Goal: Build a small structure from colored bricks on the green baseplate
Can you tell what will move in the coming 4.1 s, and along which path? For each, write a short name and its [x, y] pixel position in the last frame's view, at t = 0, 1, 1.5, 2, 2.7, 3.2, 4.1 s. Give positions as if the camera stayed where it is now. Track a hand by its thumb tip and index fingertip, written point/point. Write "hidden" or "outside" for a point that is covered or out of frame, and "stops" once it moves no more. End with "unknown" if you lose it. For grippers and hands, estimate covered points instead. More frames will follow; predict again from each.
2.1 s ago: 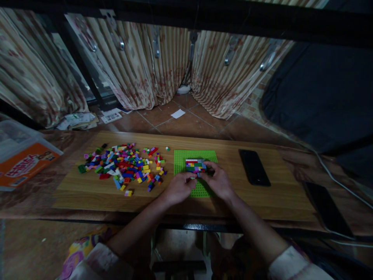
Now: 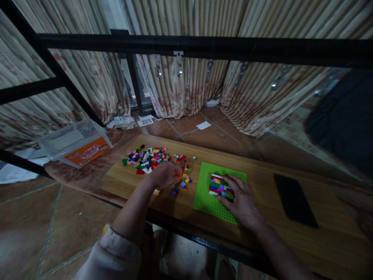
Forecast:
orange brick: [177, 174] [225, 188] [222, 187] [222, 186] [214, 182] [221, 192] [224, 203]
left hand: [178, 179]/[180, 178] [230, 195]/[228, 189] [229, 192]/[226, 187] [227, 191]/[225, 189] [217, 186]/[219, 183] [219, 202]/[227, 187] [223, 215]/[231, 199]
right hand: [220, 194]/[223, 178] [226, 191]/[225, 190] [228, 188]/[228, 188] [228, 189]/[226, 192] [224, 193]/[222, 191] [181, 177]/[179, 177] [190, 161]/[189, 156]

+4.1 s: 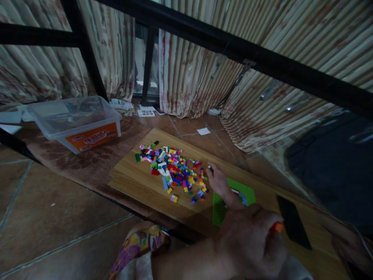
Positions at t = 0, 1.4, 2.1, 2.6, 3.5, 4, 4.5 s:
orange brick: [278, 227] [222, 198] [238, 206] [237, 206] [237, 205] [237, 205] hidden
small lime green and white brick: [209, 167] hidden hidden [243, 209] stops
left hand: [280, 241]/[286, 225] [225, 201]/[228, 202] [242, 210]/[244, 210] [242, 210]/[242, 208] [238, 208]/[240, 206] stops
right hand: [208, 169]/[205, 163] [242, 234]/[241, 225] [263, 218]/[257, 213] [257, 214]/[253, 209] [254, 215]/[250, 211] stops

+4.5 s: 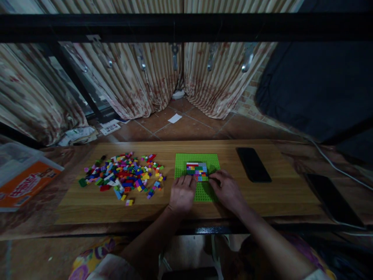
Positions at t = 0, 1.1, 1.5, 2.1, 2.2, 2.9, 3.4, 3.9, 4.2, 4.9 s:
light blue brick: [157, 184] [157, 184] [157, 184] [156, 185] [155, 184] [188, 179] stops
left hand: [193, 185]/[196, 179] [142, 159]/[143, 150] [112, 155]/[115, 148] [114, 157]/[118, 150] [117, 157]/[121, 151] [178, 180]/[182, 172] [188, 179]/[190, 174] [188, 179]/[188, 170] [188, 179]/[189, 172] [148, 157]/[151, 154]
right hand: [211, 180]/[208, 179] [212, 185]/[209, 180] [198, 191]/[196, 186] [156, 188]/[150, 186] [155, 185]/[148, 183] [192, 183]/[186, 173] [200, 176]/[199, 165] [200, 169]/[197, 162] [200, 169]/[196, 162] [182, 164]/[186, 153]

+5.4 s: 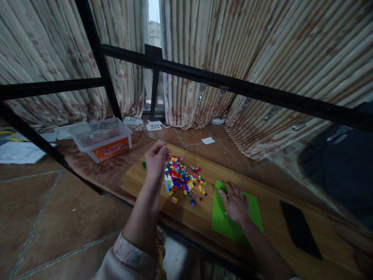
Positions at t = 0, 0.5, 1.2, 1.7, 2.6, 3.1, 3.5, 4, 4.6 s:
dark blue brick: hidden hidden hidden hidden [233, 197] [242, 200] [256, 198] [250, 200] [244, 198]
purple brick: hidden hidden hidden hidden [229, 194] [237, 199] [217, 184] hidden hidden
left hand: [168, 147]/[168, 145] [163, 145]/[164, 142] [177, 152]/[178, 151] [182, 154]/[182, 153] [233, 195]/[233, 199] [242, 203]/[242, 206] [222, 189]/[222, 193] [193, 175]/[189, 176] [191, 174]/[187, 175]
right hand: [221, 191]/[227, 184] [196, 181]/[194, 175] [191, 179]/[190, 176] [189, 176]/[187, 175] [234, 192]/[229, 193] [244, 198]/[237, 201] [255, 196]/[252, 192] [251, 202]/[246, 198] [248, 200]/[242, 195]

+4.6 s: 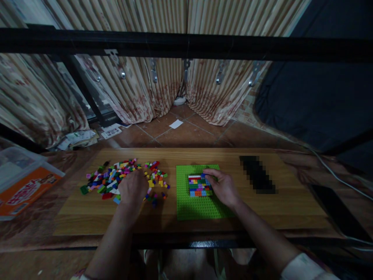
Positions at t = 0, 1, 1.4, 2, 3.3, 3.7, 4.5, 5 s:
dark blue brick: [203, 176] [190, 181] stops
magenta brick: hidden hidden hidden hidden hidden hidden [145, 182] [191, 183]
left hand: [143, 177]/[142, 179] [188, 187]/[191, 179] [187, 187]/[191, 179] [187, 187]/[193, 181] [189, 191]/[192, 185] [134, 190]/[146, 185] [148, 187]/[150, 185] [191, 187]/[195, 181]
right hand: [207, 175]/[203, 172] [193, 182]/[190, 179] [194, 183]/[190, 175] [191, 181]/[189, 177] [191, 183]/[189, 178] [196, 177]/[194, 174] [198, 173]/[196, 172] [190, 181]/[188, 179]

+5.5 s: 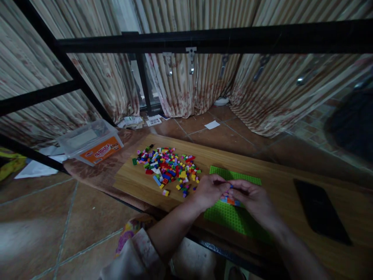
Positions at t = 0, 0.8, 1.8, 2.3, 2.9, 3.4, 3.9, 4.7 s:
magenta brick: [228, 187] [209, 175] hidden hidden hidden hidden hidden hidden
dark blue brick: [231, 187] [241, 181] [231, 186] [230, 186] [232, 181] [229, 182] [229, 181] [231, 184]
left hand: [230, 186]/[230, 188] [217, 179]/[218, 179] [221, 191]/[227, 185] [221, 192]/[226, 186] [221, 191]/[226, 183] [222, 192]/[227, 184] [222, 193]/[228, 185] [216, 181]/[217, 173]
right hand: [228, 191]/[225, 186] [239, 182]/[242, 181] [233, 192]/[231, 186] [234, 196]/[231, 191] [232, 184]/[228, 178] [227, 185]/[226, 180] [226, 185]/[226, 180] [239, 177]/[236, 172]

